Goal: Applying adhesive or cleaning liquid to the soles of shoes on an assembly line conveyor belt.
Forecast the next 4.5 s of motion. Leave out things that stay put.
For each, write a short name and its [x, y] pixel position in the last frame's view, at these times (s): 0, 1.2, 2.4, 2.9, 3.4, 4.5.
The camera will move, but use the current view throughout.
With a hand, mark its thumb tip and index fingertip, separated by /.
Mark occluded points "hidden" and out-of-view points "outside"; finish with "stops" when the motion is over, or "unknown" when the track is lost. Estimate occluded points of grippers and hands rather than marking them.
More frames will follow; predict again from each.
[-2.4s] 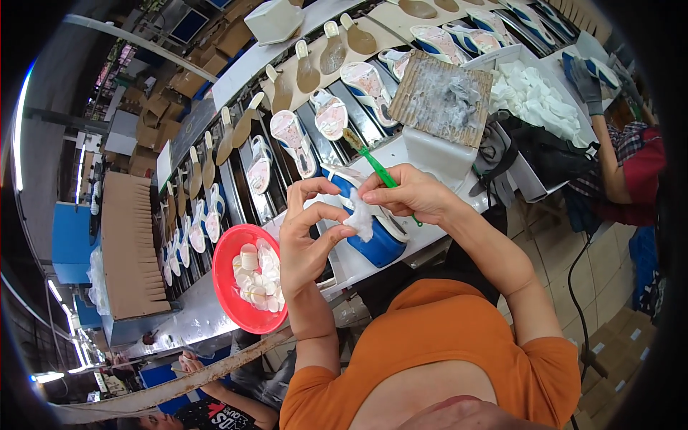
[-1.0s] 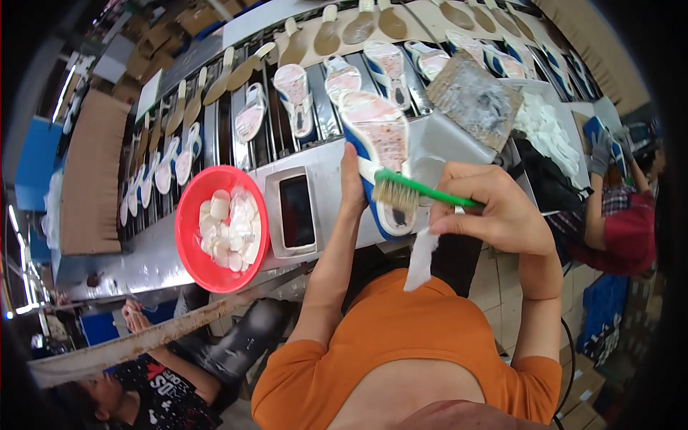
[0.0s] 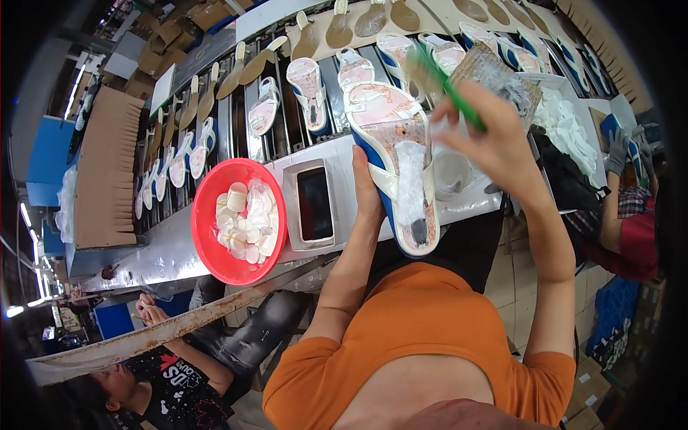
green brush: [449, 91] [434, 139] [506, 150] [483, 120] [471, 165] [326, 123]
blue and white wedge sandal: [396, 163] [384, 168] [210, 98] hidden hidden [207, 123]
white fabric strip: [410, 183] [390, 184] hidden hidden hidden hidden
left hand: [350, 147]/[387, 128] [335, 147]/[377, 125] [214, 86]/[196, 109] [307, 29]/[295, 20] [162, 84]/[165, 74] [301, 194]/[319, 196]
right hand: [438, 139]/[446, 120] [424, 160]/[437, 167] [487, 153]/[488, 167] [464, 140]/[456, 146] [480, 189]/[478, 171] [334, 127]/[332, 128]

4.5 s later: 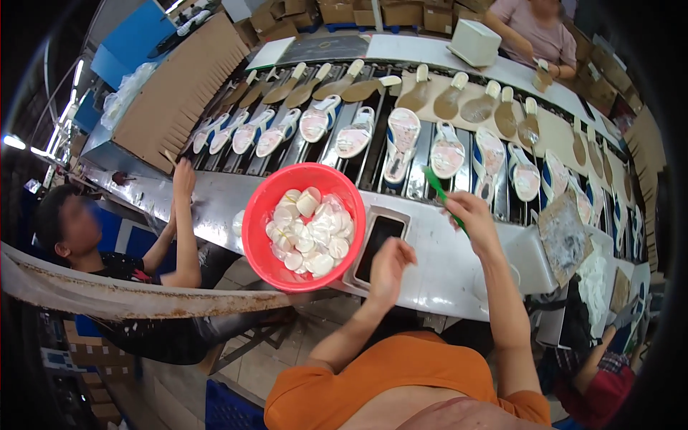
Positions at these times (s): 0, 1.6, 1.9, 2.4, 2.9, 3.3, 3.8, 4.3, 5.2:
green brush: [442, 193] [455, 157] [455, 156] [455, 170] [453, 162] [459, 199] [527, 189] [488, 304] [505, 296]
blue and white wedge sandal: [400, 144] [400, 144] [400, 144] [400, 144] [393, 134] [391, 136] [466, 203] [442, 275] [434, 285]
left hand: [392, 242]/[405, 251] [413, 240]/[422, 246] [404, 194]/[424, 196] [406, 168]/[432, 175] [400, 149]/[379, 133] [405, 157]/[373, 127] [454, 226]/[452, 178] [443, 284]/[437, 263] [456, 310]/[450, 268]
right hand: [448, 202]/[443, 201] [456, 169]/[455, 172] [463, 168]/[465, 168] [461, 180]/[463, 180] [461, 178]/[463, 175] [469, 214]/[469, 207] [520, 207]/[529, 185] [473, 317]/[477, 301] [508, 313]/[510, 307]

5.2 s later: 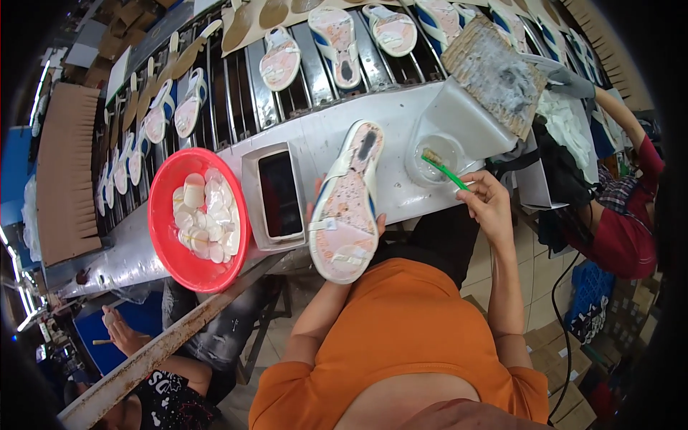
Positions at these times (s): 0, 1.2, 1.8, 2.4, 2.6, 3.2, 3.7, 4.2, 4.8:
green brush: [446, 172] [393, 189] [396, 145] [374, 225] [385, 201] [364, 250] [372, 197] [397, 189] [444, 169]
blue and white wedge sandal: [347, 202] hidden [364, 202] [362, 201] [367, 201] [368, 196] [356, 172] [351, 153] [341, 147]
right hand: [461, 191]/[460, 183] [409, 189]/[411, 184] [416, 158]/[421, 157] [406, 225]/[406, 216] [412, 216]/[414, 207] [406, 247]/[405, 241] [405, 231]/[407, 221] [415, 215]/[418, 208] [463, 185]/[465, 181]

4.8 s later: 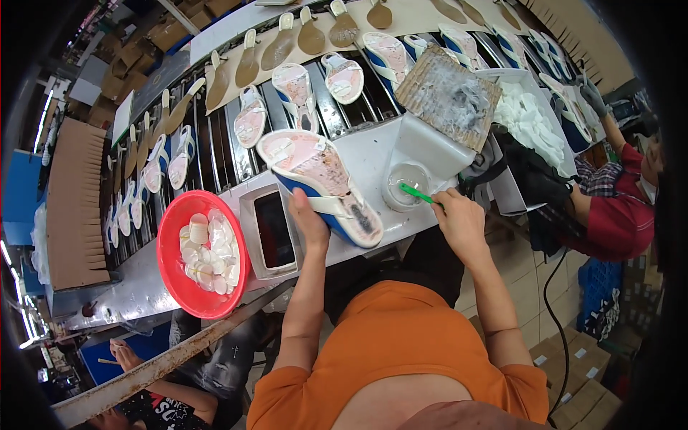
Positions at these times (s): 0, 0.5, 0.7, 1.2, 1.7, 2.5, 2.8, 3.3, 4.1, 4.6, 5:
green brush: [417, 193] [418, 178] [397, 183] [389, 169] [387, 202] [379, 252] [366, 272] [378, 243] [368, 204] [393, 264] [513, 86]
blue and white wedge sandal: [319, 185] [353, 209] [362, 209] [369, 211] [359, 209] [341, 199] [340, 190] [340, 187] [331, 191] [332, 191] [330, 206]
left hand: [295, 192]/[305, 176] [318, 192]/[350, 184] [332, 198]/[354, 186] [347, 209]/[361, 190] [332, 197]/[353, 185] [306, 182]/[334, 171] [308, 171]/[334, 163] [299, 163]/[335, 147] [290, 189]/[318, 159] [305, 186]/[320, 176] [323, 185]/[310, 178]
right hand: [436, 205]/[438, 201] [437, 195]/[431, 195] [416, 191]/[411, 179] [410, 172]/[410, 162] [417, 198]/[416, 190] [411, 236]/[411, 227] [401, 252]/[404, 245] [407, 243]/[412, 235] [404, 208]/[404, 199] [421, 257]/[423, 247] [499, 114]/[500, 101]

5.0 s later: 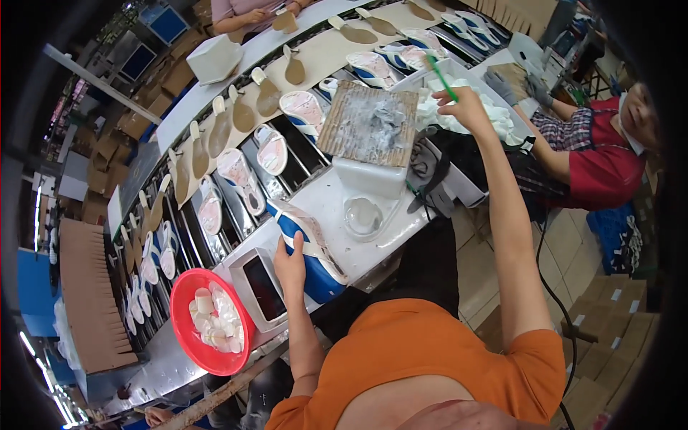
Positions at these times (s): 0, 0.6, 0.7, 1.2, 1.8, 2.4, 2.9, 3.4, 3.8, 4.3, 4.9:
green brush: [443, 81] [458, 53] [467, 36] [370, 75] [344, 226] [336, 205] [359, 233] [371, 268] [351, 244] [343, 157] [345, 237]
blue and white wedge sandal: [308, 250] [307, 249] [307, 249] [307, 249] [314, 245] [320, 242] [318, 243] [306, 247] [311, 247] [327, 244] [313, 248]
white fabric strip: hidden hidden [466, 70] [368, 153] [357, 291] [341, 248] [334, 255] [360, 300] [342, 266] [317, 174] [337, 261]
left hand: [298, 234]/[288, 230] [281, 222]/[269, 207] [289, 213]/[278, 196] [370, 188]/[362, 187] [298, 230]/[304, 231] [291, 236]/[316, 221] [287, 237]/[310, 220] [278, 241]/[296, 220] [279, 243]/[303, 223] [294, 243]/[317, 223] [281, 239]/[305, 222]
right hand: [439, 113]/[437, 100] [445, 77]/[457, 76] [455, 57]/[463, 54] [364, 123]/[365, 116] [349, 264]/[351, 256] [349, 217]/[344, 200] [373, 235]/[368, 226] [386, 263]/[378, 257] [369, 247]/[365, 241] [357, 173]/[355, 162] [366, 243]/[363, 235]

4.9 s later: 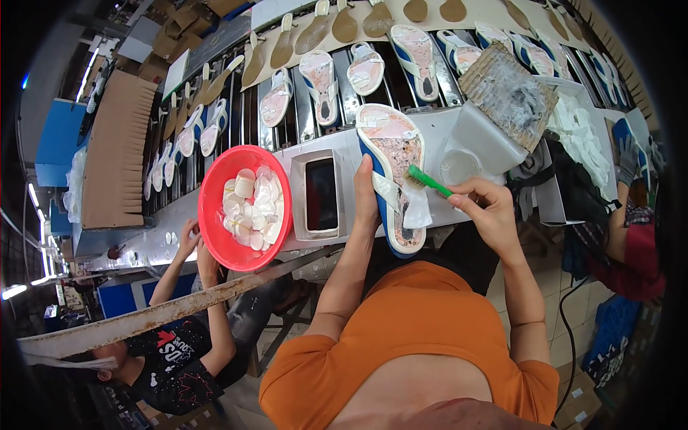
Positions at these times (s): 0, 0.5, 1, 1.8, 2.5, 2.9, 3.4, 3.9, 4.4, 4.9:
green brush: [434, 184] [409, 196] [414, 186] [398, 136] [386, 75] [394, 101] [404, 138] [369, 111] [398, 61] [422, 190]
blue and white wedge sandal: [393, 178] [387, 183] [387, 177] [377, 172] [378, 171] [383, 169] [384, 170] [372, 168] [385, 171] [388, 173]
white fabric strip: [415, 203] [405, 207] [399, 191] [388, 164] [390, 165] [402, 175] [403, 177] [380, 162] [405, 176] [403, 177]
left hand: [361, 155]/[390, 150] [362, 165]/[381, 161] [421, 250]/[411, 203] [382, 230]/[386, 186] [382, 231]/[386, 190] [391, 236]/[402, 195] [391, 235]/[397, 195] [376, 228]/[377, 187] [394, 240]/[404, 201] [393, 198]/[383, 168]
right hand: [452, 200]/[451, 191] [429, 207]/[431, 200] [429, 199]/[434, 197] [414, 146]/[420, 142] [403, 89]/[406, 87] outside [411, 157]/[414, 145] [384, 140]/[389, 134] [407, 86]/[411, 77] [418, 207]/[406, 196]

